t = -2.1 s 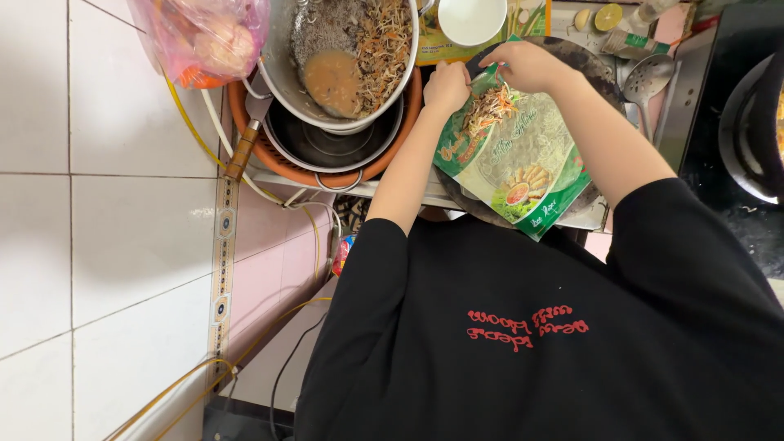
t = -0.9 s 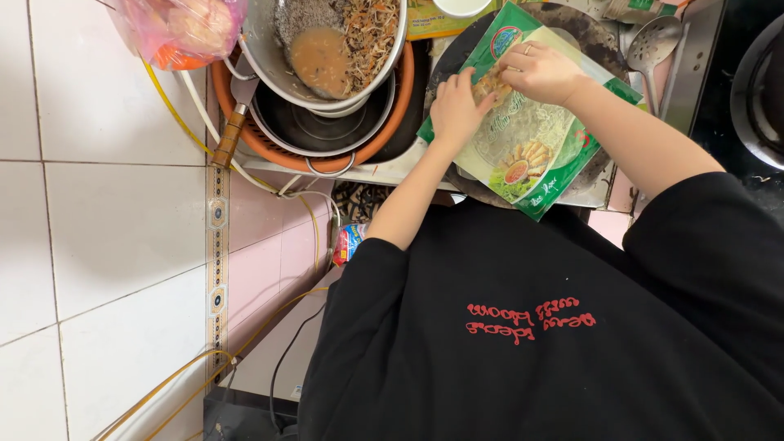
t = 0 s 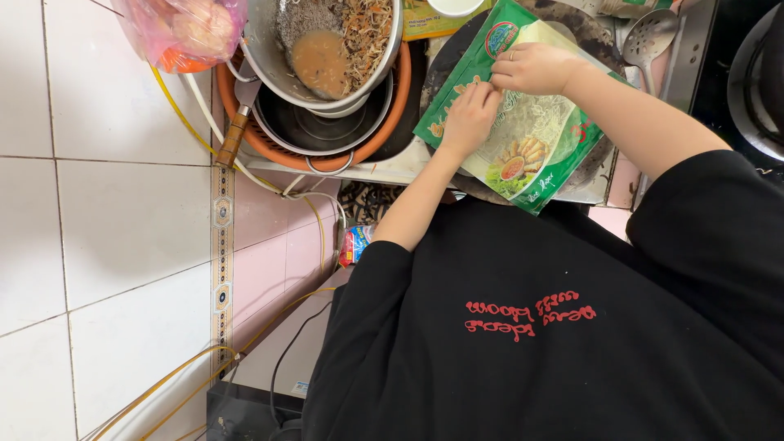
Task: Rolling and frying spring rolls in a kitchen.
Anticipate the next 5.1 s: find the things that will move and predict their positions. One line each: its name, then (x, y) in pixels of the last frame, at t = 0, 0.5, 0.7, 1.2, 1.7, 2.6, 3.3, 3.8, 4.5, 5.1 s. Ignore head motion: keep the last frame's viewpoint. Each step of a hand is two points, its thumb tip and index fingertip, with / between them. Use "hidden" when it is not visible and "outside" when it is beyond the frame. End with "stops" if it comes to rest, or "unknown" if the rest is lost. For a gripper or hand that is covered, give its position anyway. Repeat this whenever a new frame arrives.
freshly wrapped rice paper spring roll: (497, 86) (496, 89) (498, 89) (505, 85) (505, 88) (512, 79) (520, 91) (516, 99) (517, 99) (524, 91)
left hand: (496, 106)/(495, 96) (489, 112)/(488, 105) (497, 110)/(489, 101) (504, 105)/(496, 83) (501, 112)/(499, 90) (498, 115)/(504, 103) (505, 119)/(502, 102) (481, 137)/(488, 134) (471, 153)/(478, 148) (515, 103)/(512, 92)
right hand: (509, 85)/(503, 80) (516, 84)/(506, 78) (522, 87)/(506, 78) (523, 87)/(519, 76) (521, 78)/(505, 74) (530, 82)/(523, 79) (542, 97)/(533, 83) (533, 94)/(518, 87) (499, 140)/(493, 130) (513, 120)/(530, 108)

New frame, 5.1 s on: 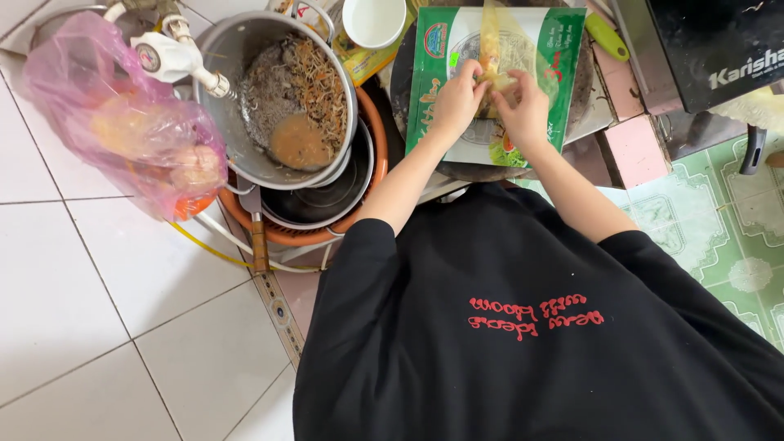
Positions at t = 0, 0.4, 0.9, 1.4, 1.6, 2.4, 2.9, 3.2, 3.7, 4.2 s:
freshly wrapped rice paper spring roll: (491, 67) (498, 65) (508, 57) (494, 73) (500, 69) (519, 74) (530, 75) (537, 75) (544, 73) (554, 74)
left hand: (488, 81)/(480, 73) (482, 33)/(476, 29) (504, 41)/(506, 32) (480, 90)/(491, 81) (480, 84)/(490, 77) (489, 73)/(500, 74) (498, 67)/(514, 67) (508, 70)/(513, 63) (503, 71)/(517, 69) (516, 68)/(532, 63)
right hand: (494, 98)/(505, 79) (491, 117)/(484, 98) (492, 117)/(490, 92) (493, 108)/(494, 92) (494, 107)/(492, 93) (484, 115)/(500, 87) (495, 115)/(509, 107) (502, 110)/(524, 100) (509, 110)/(512, 100) (507, 113)/(523, 110)

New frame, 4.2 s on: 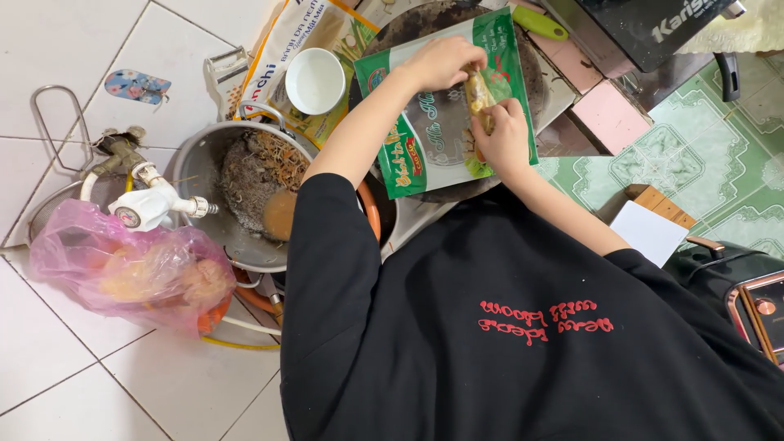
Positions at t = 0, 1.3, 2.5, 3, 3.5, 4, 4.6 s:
freshly wrapped rice paper spring roll: (479, 97) (507, 79) hidden outside outside outside hidden
pair of wooden chopsticks: hidden hidden outside outside outside outside (595, 70)
left hand: (467, 76)/(479, 66) (507, 88)/(491, 89) (744, 57)/outside outside outside outside outside
right hand: (474, 120)/(487, 112) (500, 101)/(509, 89) outside outside unknown

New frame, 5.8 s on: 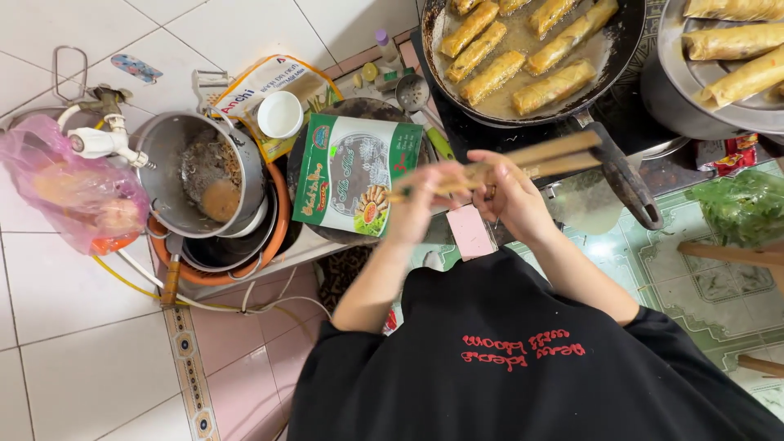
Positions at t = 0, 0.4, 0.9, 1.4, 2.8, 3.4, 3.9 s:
pair of wooden chopsticks: (496, 170) (419, 77) (439, 97) (435, 92) (460, 88) (417, 48) (438, 75)
golden fried spring roll: (492, 77) (492, 77) (502, 61) (500, 69) stops
left hand: (433, 171)/(454, 165) (411, 91)/(414, 76) (431, 100)/(439, 85) (433, 102)/(436, 91) (464, 103)/(464, 92) (409, 38)/(415, 36) (437, 86)/(439, 76)
right hand: (501, 168)/(476, 163) (610, 201)/(608, 185) (684, 204)/(696, 196) (650, 202)/(661, 194) (644, 198)/(654, 189) (633, 193)/(649, 187) (632, 189)/(649, 183)

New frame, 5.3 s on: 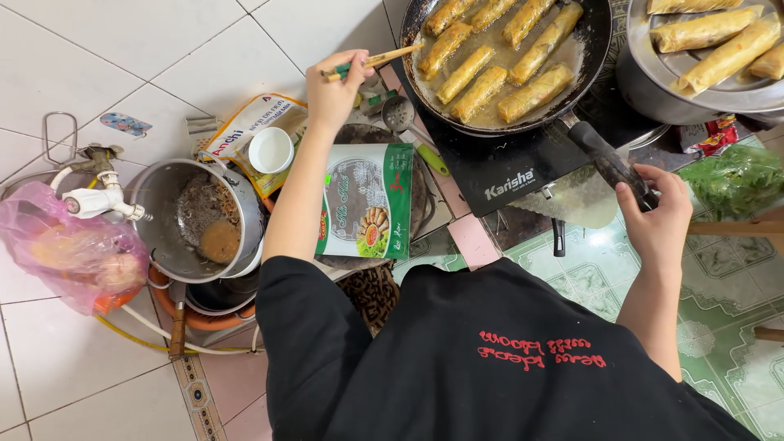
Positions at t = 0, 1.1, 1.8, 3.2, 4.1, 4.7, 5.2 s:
pair of wooden chopsticks: (371, 61) (464, 57) (424, 26) (473, 50) (487, 43) (445, 39) (474, 34)
golden fried spring roll: (445, 49) (460, 64) stops
left hand: (363, 56)/(368, 54) (467, 84)/(465, 74) (405, 11)/(413, 15) (467, 50)/(474, 47) (491, 45)/(497, 41) (442, 40)/(448, 32) (476, 49)/(478, 38)
right hand: (621, 191)/(636, 176) (615, 196)/(634, 180) stops

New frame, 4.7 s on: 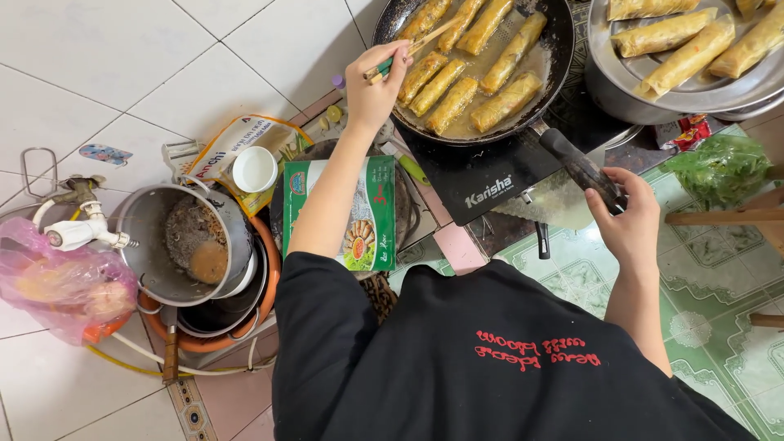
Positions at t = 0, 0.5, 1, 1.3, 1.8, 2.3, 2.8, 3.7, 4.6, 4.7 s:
pair of wooden chopsticks: (412, 50) (440, 43) (457, 58) (452, 61) (405, 42) (402, 74) (363, 42) (362, 32) (416, 54) (416, 60)
golden fried spring roll: (424, 21) (424, 21) (424, 21) (424, 21) (425, 19) (427, 21) (435, 26) (421, 24) (441, 25) (441, 28)
left hand: (409, 52)/(414, 44) (443, 57)/(445, 46) (465, 71)/(468, 62) (456, 66)/(461, 59) (411, 56)/(414, 44) (400, 94)/(401, 90) (337, 25)/(348, 29) (354, 33)/(359, 31) (422, 68)/(423, 60) (422, 72)/(423, 64)

